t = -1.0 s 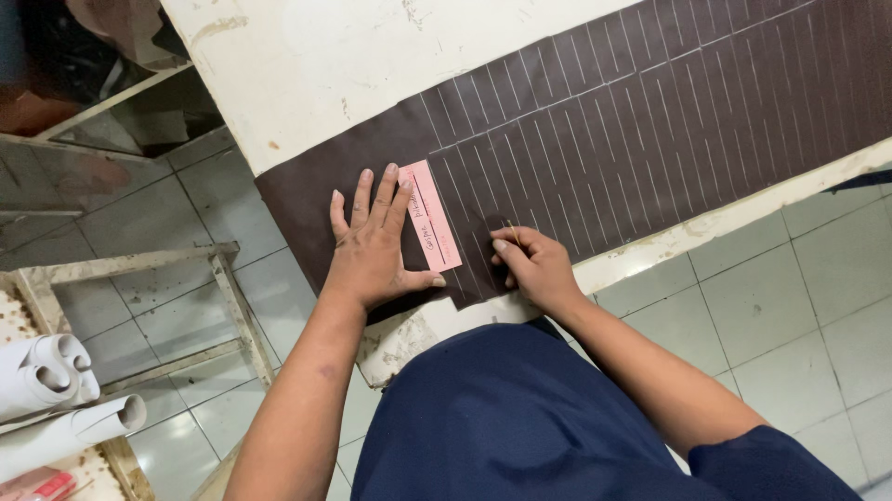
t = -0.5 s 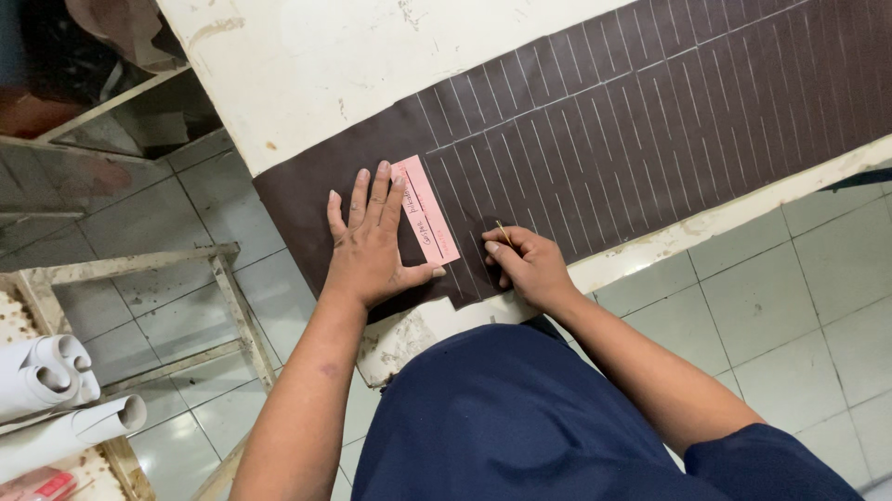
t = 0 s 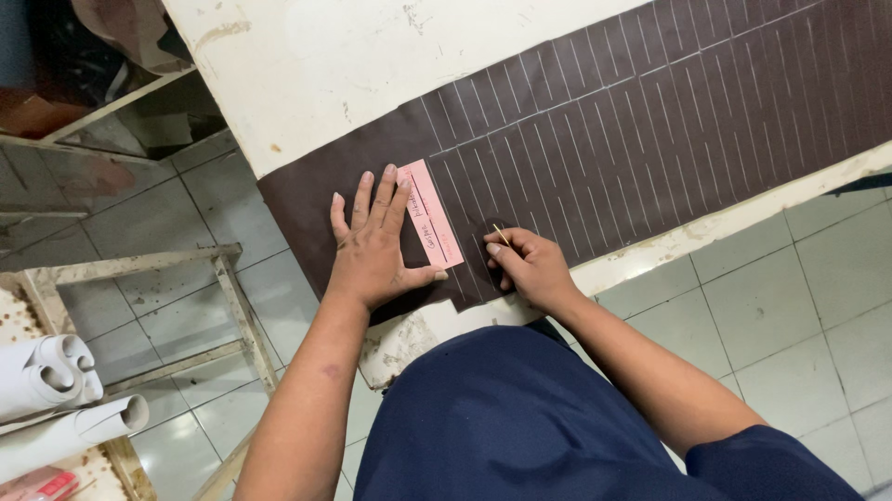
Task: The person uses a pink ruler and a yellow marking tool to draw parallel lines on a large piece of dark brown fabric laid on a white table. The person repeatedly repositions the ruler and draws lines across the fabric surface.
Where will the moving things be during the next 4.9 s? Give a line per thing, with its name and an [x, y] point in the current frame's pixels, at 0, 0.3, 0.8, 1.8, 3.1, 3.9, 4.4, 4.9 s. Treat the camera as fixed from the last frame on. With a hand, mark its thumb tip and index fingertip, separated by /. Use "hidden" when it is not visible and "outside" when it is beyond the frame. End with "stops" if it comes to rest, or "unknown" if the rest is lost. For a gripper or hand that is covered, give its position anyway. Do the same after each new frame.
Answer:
pink paper ruler: [431, 214] [429, 214] [430, 214] [403, 209] [420, 212] stops
thin yellow marking tool: [503, 238] [503, 236] [502, 236] [499, 237] [498, 240] [472, 205] stops
left hand: [444, 284]/[402, 181] [443, 281]/[402, 180] [442, 282]/[401, 179] [381, 204]/[361, 149] [404, 202]/[394, 154] [407, 201]/[401, 154] stops
right hand: [493, 249]/[485, 242] [493, 248]/[485, 243] [493, 248]/[485, 241] [495, 248]/[485, 239] [491, 251]/[485, 244] [468, 207]/[457, 201] stops

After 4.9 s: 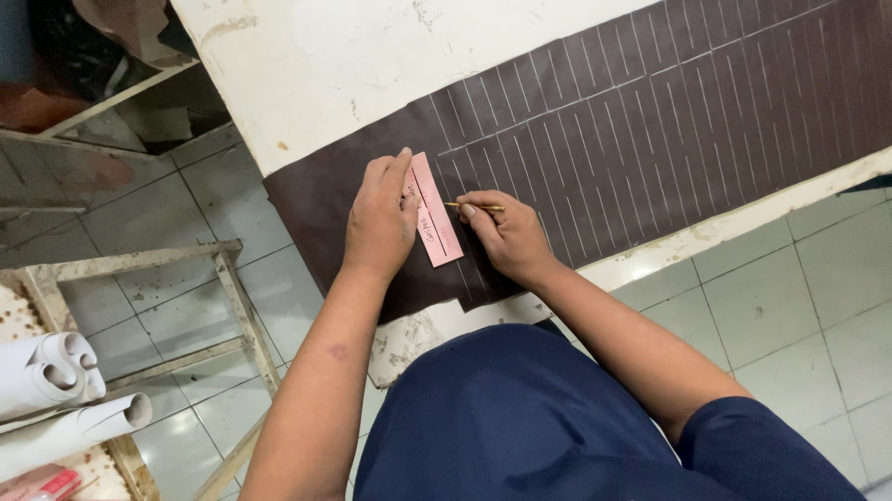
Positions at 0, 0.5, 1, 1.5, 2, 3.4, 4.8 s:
pink paper ruler: [431, 209] [441, 273] [461, 256] [458, 253] [459, 255] [461, 258] [376, 253]
thin yellow marking tool: [475, 206] [489, 258] [497, 253] [497, 254] [497, 255] [471, 200] [518, 221]
left hand: [412, 198]/[408, 152] [413, 250]/[397, 223] [448, 248]/[428, 226] [446, 245]/[433, 240] [448, 245]/[434, 240] [452, 244]/[438, 240] [373, 269]/[351, 257]
right hand: [470, 210]/[462, 202] [490, 267]/[477, 267] [478, 269]/[476, 263] [479, 268]/[472, 259] [486, 264]/[479, 261] [463, 205]/[457, 198] [520, 211]/[500, 223]

